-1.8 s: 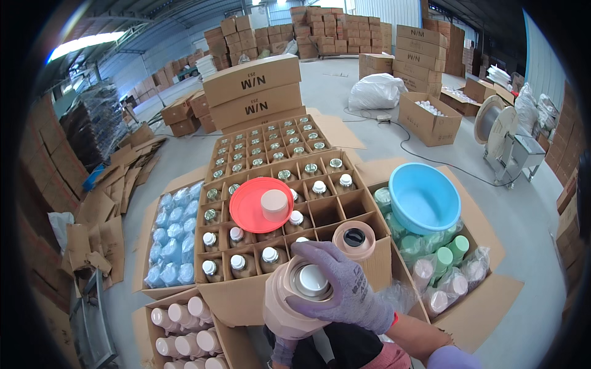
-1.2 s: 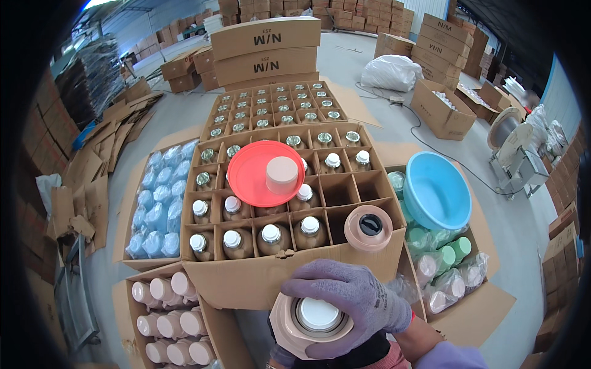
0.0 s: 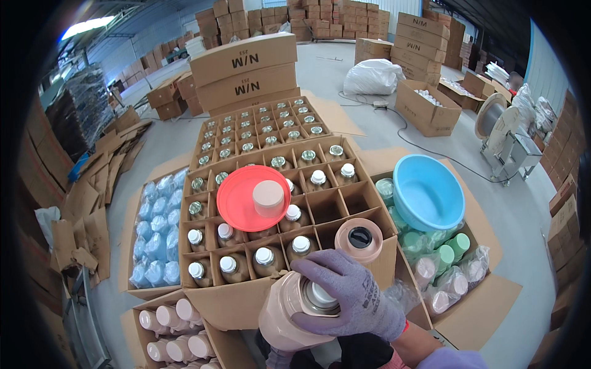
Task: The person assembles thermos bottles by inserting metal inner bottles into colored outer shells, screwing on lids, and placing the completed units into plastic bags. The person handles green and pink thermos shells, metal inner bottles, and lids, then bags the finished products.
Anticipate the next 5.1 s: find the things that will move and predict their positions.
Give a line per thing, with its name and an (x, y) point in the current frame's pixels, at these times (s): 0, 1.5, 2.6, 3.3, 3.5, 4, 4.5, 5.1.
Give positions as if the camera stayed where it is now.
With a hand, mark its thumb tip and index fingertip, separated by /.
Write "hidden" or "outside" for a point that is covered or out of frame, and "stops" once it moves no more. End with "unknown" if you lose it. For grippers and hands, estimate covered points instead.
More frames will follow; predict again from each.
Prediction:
pink thermos body with liner: (294, 312) outside outside outside outside outside outside outside
pink thermos base with black center: (358, 241) (300, 272) (325, 362) (353, 361) (339, 368) (336, 365) (402, 357) (399, 352)
left hand: (257, 282)/(251, 271) (278, 284)/(298, 265) outside/(324, 358) (326, 357)/(334, 345) outside/(315, 366) outside/(322, 358) outside/(337, 366) outside/(357, 360)
right hand: (298, 315)/(295, 266) (313, 293)/(316, 286) (327, 340)/(314, 339) (357, 348)/(350, 342) (327, 358)/(320, 357) outside/(315, 339) (397, 355)/(388, 334) (380, 362)/(383, 325)

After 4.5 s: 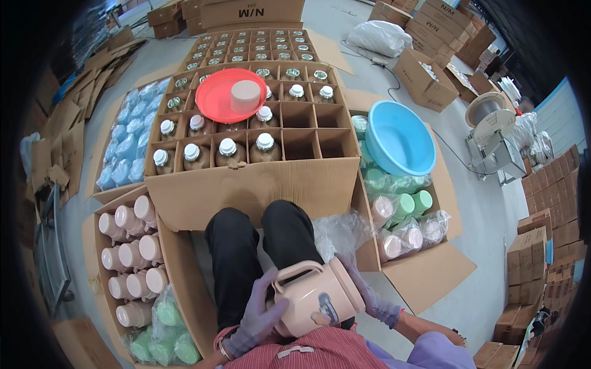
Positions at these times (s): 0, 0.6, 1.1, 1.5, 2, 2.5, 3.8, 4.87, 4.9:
pink thermos body with liner: (312, 299) (296, 283) (297, 263) (275, 287) (179, 189) (198, 160) hidden hidden hidden
pink thermos base with black center: (346, 285) (344, 273) (337, 245) (282, 250) (139, 196) (170, 186) hidden hidden hidden
pink cup lid: (245, 95) (245, 95) (245, 95) (245, 95) (244, 97) (240, 126) (315, 249) hidden hidden
left hand: (287, 301)/(278, 275) (295, 279)/(299, 265) (269, 246)/(276, 237) (250, 280)/(246, 252) (169, 228)/(164, 235) (194, 213)/(197, 217) (227, 262)/(237, 260) (232, 251)/(240, 251) (231, 251)/(239, 251)
right hand: (341, 281)/(335, 256) (323, 278)/(331, 238) (339, 276)/(327, 217) (271, 269)/(258, 237) (241, 112)/(244, 80) (245, 167)/(244, 116) (389, 169)/(381, 177) (393, 165)/(386, 165) (393, 163)/(386, 163)

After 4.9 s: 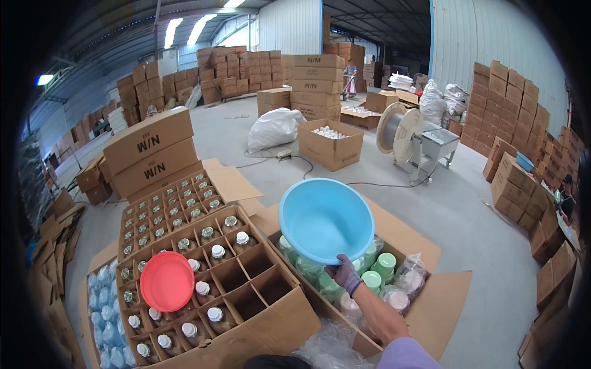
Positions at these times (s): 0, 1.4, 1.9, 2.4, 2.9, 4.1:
blue plastic basin: (326, 221) (193, 187) stops
clear plastic bag: hidden (332, 282) (332, 282) (332, 282) (339, 283) (224, 316)
left hand: outside outside outside outside outside (211, 339)/(209, 331)
right hand: (339, 254)/(333, 257) (274, 302)/(269, 298) (368, 285)/(367, 282) (339, 273)/(342, 268) (341, 280)/(348, 281) (264, 321)/(258, 306)

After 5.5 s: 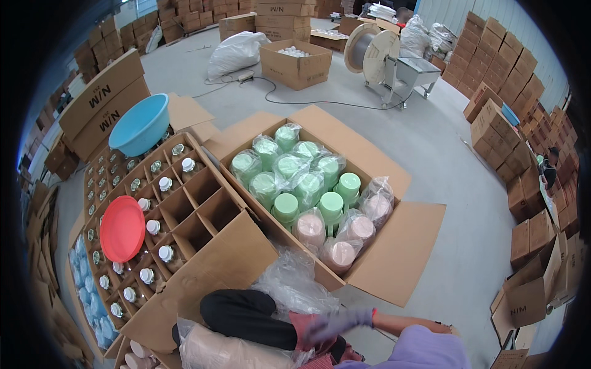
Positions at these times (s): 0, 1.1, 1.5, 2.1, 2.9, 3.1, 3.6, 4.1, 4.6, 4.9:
pink thermos body with liner: (249, 356) (325, 196) (332, 212) stops
pink cup lid: (199, 346) (300, 181) (332, 200) stops
clear plastic bag: (235, 351) (318, 192) (332, 207) stops
green thermos shell: (329, 220) (395, 190) (373, 216) (157, 266) (167, 347) (169, 344) (190, 365) outside stops
green cup lid: (331, 204) (429, 176) (415, 221) (226, 269) (130, 210) (143, 209) (195, 189) (186, 205) stops
green thermos base with black center: hidden (378, 199) (354, 219) (142, 269) (194, 337) (198, 334) (205, 335) (208, 339) (199, 347) (152, 303)
red plastic tray: (122, 229) (122, 229) (122, 229) (122, 229) (122, 229) (131, 226) (199, 210) stops
left hand: (183, 363)/(183, 351) (325, 214)/(325, 211) (339, 240)/(339, 234) (147, 283)/(157, 270) (172, 355)/(190, 350) (173, 348)/(191, 343) (179, 341)/(187, 328) (174, 361)/(173, 343) (190, 366)/(181, 336) (151, 313)/(149, 301)
right hand: (313, 344)/(308, 344) (412, 215)/(413, 214) (389, 248)/(394, 243) (242, 310)/(235, 245) (143, 222)/(143, 196) (158, 203)/(155, 186) (235, 202)/(237, 180) (231, 335)/(208, 310) (212, 328)/(203, 309) (162, 300)/(140, 274)

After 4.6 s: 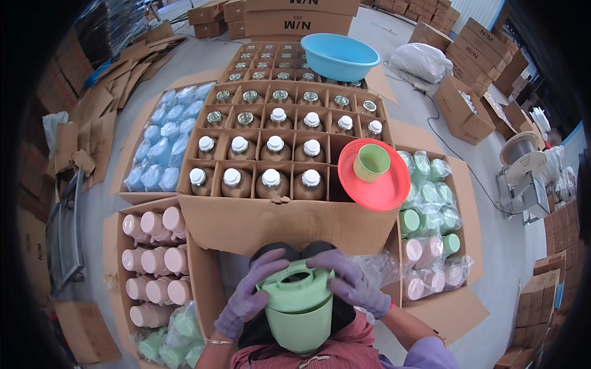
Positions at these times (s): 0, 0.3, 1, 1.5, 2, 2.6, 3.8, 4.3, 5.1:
green thermos shell: (300, 323) (300, 323) (300, 323) (300, 323) (300, 323) (268, 324) (249, 233) (284, 244) (300, 319)
green thermos base with black center: (295, 284) (289, 213) (300, 177) (301, 174) (301, 174) (301, 174) (301, 174) (301, 174) (278, 193)
silver inner bottle with white cap: (373, 131) (373, 131) (374, 137) (384, 109) (292, 198) hidden (268, 225) (344, 259) (299, 300)
left hand: (278, 298)/(283, 261) (285, 223)/(283, 208) (279, 181)/(269, 163) (298, 202)/(294, 179) (264, 205)/(245, 165) (249, 317)/(247, 301) (245, 219)/(246, 209) (265, 227)/(272, 216) (269, 205)/(279, 187)
right hand: (326, 276)/(320, 252) (299, 218)/(305, 181) (369, 133)/(378, 124) (414, 110)/(413, 106) (337, 230)/(345, 206) (303, 356)/(299, 306) (226, 235)/(234, 168) (357, 273)/(332, 225) (284, 205)/(287, 171)

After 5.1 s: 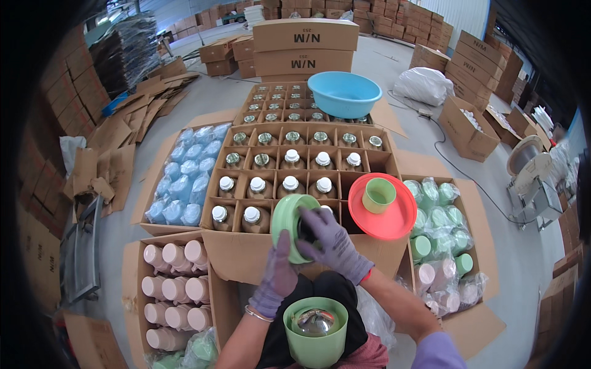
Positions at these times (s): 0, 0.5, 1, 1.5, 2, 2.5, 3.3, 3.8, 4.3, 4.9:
green thermos shell: (316, 336) (316, 336) (319, 349) (336, 348) (336, 355) (350, 339) (299, 333) (275, 247) (294, 261) (305, 344)
green cup lid: (379, 195) (379, 195) (379, 195) (379, 195) (379, 195) (379, 195) (379, 195) (348, 243) (350, 261) (294, 305)
green thermos base with black center: (296, 228) (308, 298) (312, 322) (367, 333) (373, 338) (387, 326) (311, 295) (238, 236) (233, 255) hidden
silver inner bottle with white cap: (315, 323) (315, 323) hidden hidden hidden hidden hidden (320, 258) hidden hidden
left hand: (289, 238)/(297, 222) (299, 328)/(313, 293) (305, 351)/(321, 319) (318, 320)/(313, 305) (323, 335)/(326, 328) (333, 324)/(341, 314) (266, 322)/(271, 316) (265, 277)/(274, 278) (267, 284)/(267, 271) (249, 329)/(249, 311)
right hand: (302, 238)/(304, 208) (345, 269)/(339, 267) (324, 300)/(312, 298) (361, 362)/(371, 329) (382, 350)/(375, 314) (384, 329)/(384, 295) (347, 242)/(355, 218) (352, 263)/(355, 245) (343, 220)/(321, 233) (427, 239)/(422, 236)

